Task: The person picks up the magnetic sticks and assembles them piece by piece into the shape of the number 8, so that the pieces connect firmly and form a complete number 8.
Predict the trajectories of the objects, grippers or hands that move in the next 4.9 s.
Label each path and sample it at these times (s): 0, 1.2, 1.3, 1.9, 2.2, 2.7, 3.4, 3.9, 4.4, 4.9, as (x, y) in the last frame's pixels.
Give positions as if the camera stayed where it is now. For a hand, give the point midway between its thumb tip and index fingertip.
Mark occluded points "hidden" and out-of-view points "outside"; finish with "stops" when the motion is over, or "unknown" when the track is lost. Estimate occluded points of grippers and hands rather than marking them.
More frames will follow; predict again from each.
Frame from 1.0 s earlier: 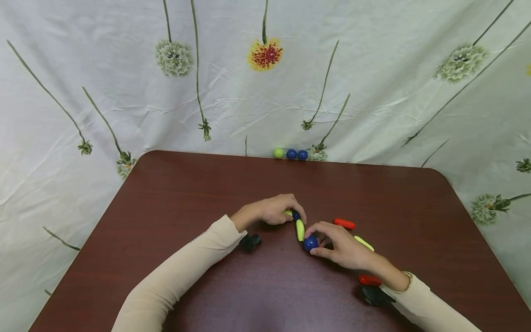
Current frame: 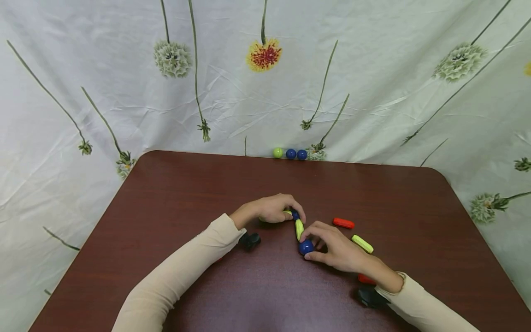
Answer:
red magnetic stick: (344, 223) (344, 223) (344, 223) (343, 223) (343, 223) (342, 223) (346, 225) (341, 219) (322, 222) (306, 227)
left hand: (288, 219) (290, 219) (290, 218) (287, 213) (277, 213) (265, 215) (261, 215) stops
right hand: (292, 250) (294, 248) (294, 247) (304, 236) (309, 232) (325, 222) (329, 224) (324, 219) (305, 223) (291, 226)

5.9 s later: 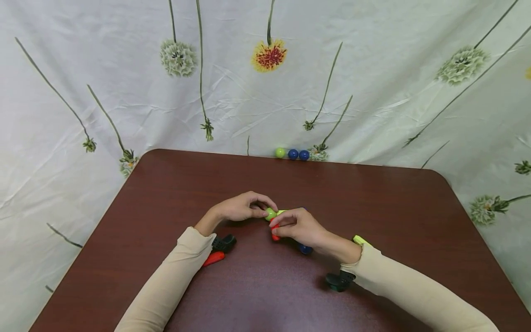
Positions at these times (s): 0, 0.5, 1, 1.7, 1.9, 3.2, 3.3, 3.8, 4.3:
right hand: (261, 229) (259, 233) (259, 231) (259, 232) (259, 233) (279, 199) (282, 192) (285, 166) (280, 153)

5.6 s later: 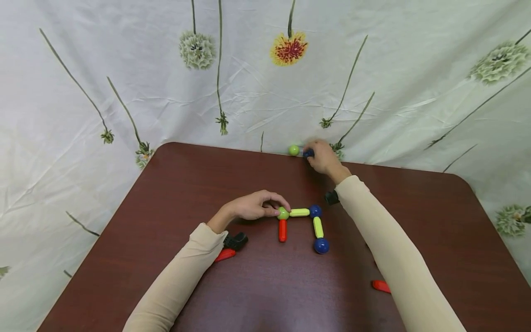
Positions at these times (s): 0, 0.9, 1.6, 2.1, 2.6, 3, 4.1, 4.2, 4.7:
blue magnetic ball: (309, 153) (313, 164) (308, 182) (301, 201) (296, 226) (292, 239) (283, 246) stops
right hand: (295, 155) (296, 166) (292, 182) (286, 205) (281, 230) (276, 241) (268, 249) stops

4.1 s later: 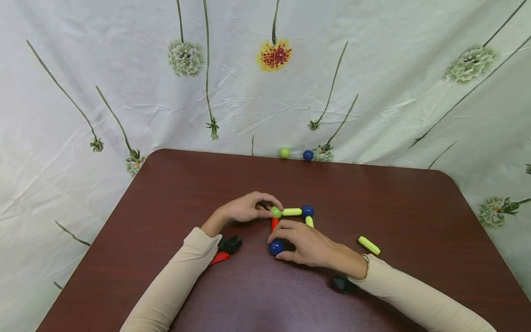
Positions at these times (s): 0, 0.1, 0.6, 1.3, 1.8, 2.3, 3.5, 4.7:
right hand: (262, 250) (262, 250) (263, 249) (265, 247) (283, 239) (320, 230) (352, 245) (345, 235)

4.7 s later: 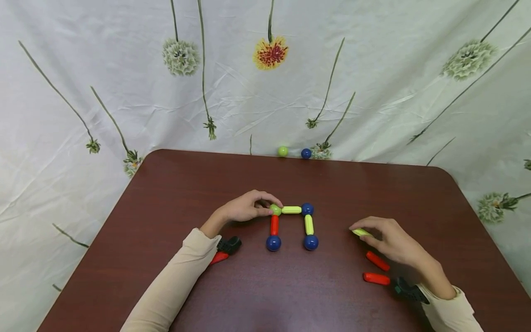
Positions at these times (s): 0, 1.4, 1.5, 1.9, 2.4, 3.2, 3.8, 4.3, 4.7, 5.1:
yellow-green magnetic stick: (363, 234) (313, 233) (311, 233) (300, 236) (292, 240) stops
right hand: (344, 233) (296, 234) (293, 235) (283, 237) (275, 241) (275, 243) (275, 243) (276, 244) (287, 241) (308, 238)

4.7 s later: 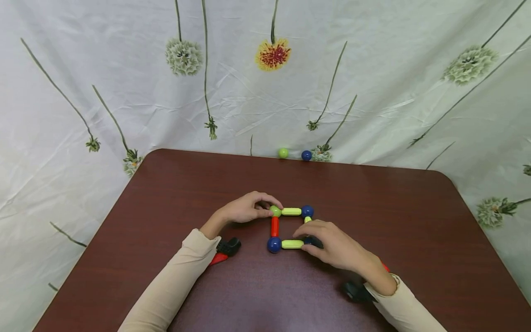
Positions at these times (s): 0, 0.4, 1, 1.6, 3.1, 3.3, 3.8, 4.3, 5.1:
red magnetic stick: (384, 267) (384, 267) (384, 267) (378, 264) (369, 254) (365, 253) (348, 256) (336, 261) (321, 265)
right hand: (287, 242) (308, 240) (343, 243) (359, 261) (348, 253) (343, 251) (328, 251) (317, 256) (303, 264)

